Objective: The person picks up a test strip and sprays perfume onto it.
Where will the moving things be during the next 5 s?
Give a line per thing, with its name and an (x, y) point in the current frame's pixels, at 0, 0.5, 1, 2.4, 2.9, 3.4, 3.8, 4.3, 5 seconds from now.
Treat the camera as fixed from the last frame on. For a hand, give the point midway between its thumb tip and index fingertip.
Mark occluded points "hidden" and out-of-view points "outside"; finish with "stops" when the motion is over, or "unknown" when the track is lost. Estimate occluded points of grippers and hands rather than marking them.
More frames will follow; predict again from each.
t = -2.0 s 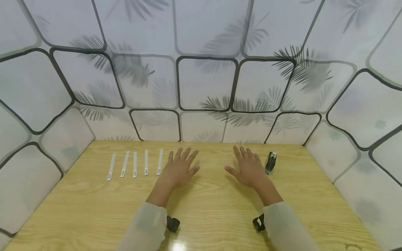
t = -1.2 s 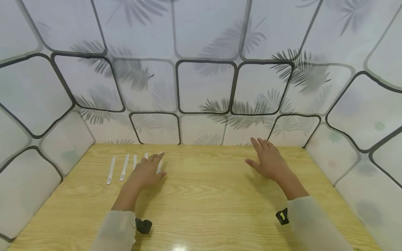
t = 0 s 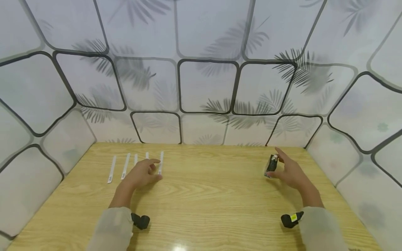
dark glass perfume bottle: (271, 166) (271, 166) (271, 166) (268, 161) (263, 155) (253, 154) (245, 154) (238, 154) (235, 158)
white paper test strip: (161, 163) (159, 162) (159, 162) (158, 162) (159, 162) (164, 161) (174, 155) (184, 155) (196, 154)
left hand: (162, 168) (159, 167) (156, 165) (155, 169) (155, 170) (158, 168) (167, 163) (178, 163) (190, 163)
right hand: (270, 159) (270, 160) (270, 160) (268, 154) (260, 149) (249, 149) (240, 149) (233, 150) (232, 155)

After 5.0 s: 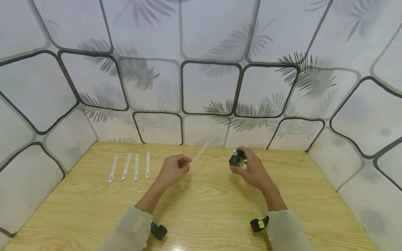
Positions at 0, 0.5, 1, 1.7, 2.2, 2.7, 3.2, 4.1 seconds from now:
dark glass perfume bottle: (237, 160) (240, 165) (242, 168) (240, 169) (241, 169) (240, 169) (236, 171) (236, 163)
right hand: (233, 157) (236, 162) (238, 164) (242, 165) (241, 167) (241, 166) (234, 167) (234, 160)

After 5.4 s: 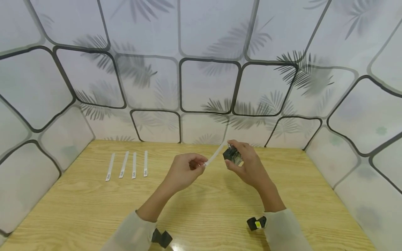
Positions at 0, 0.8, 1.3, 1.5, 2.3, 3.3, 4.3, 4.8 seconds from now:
white paper test strip: (215, 153) (215, 154) (212, 154) (214, 154) (201, 151) (190, 155) (193, 156) (193, 156)
left hand: (206, 164) (206, 164) (206, 164) (206, 164) (194, 158) (184, 159) (168, 156) (141, 164)

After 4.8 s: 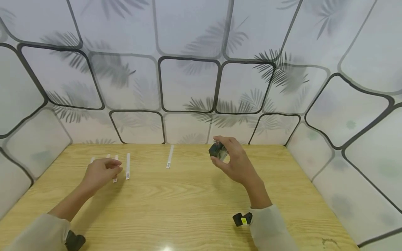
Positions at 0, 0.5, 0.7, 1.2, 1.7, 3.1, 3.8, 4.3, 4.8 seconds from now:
white paper test strip: (92, 160) (92, 160) (92, 160) (87, 170) (89, 171) (176, 155) (195, 153) stops
left hand: (122, 167) (92, 175) (89, 176) (88, 177) (88, 179) (173, 165) (190, 166) stops

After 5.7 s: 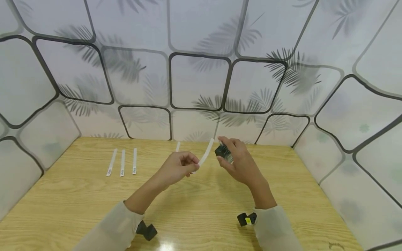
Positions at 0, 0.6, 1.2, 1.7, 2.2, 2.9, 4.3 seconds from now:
white paper test strip: (207, 153) (207, 154) (203, 153) (197, 152) (188, 152) stops
left hand: (199, 166) (199, 166) (197, 165) (192, 161) (186, 157) (184, 157) (175, 152)

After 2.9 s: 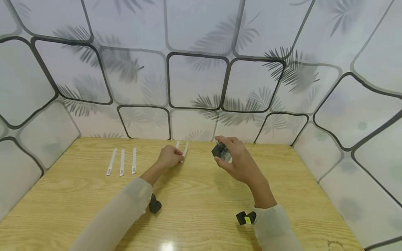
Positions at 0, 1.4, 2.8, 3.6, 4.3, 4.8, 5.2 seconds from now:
left hand: (183, 157) (174, 152) (115, 165) (110, 168) stops

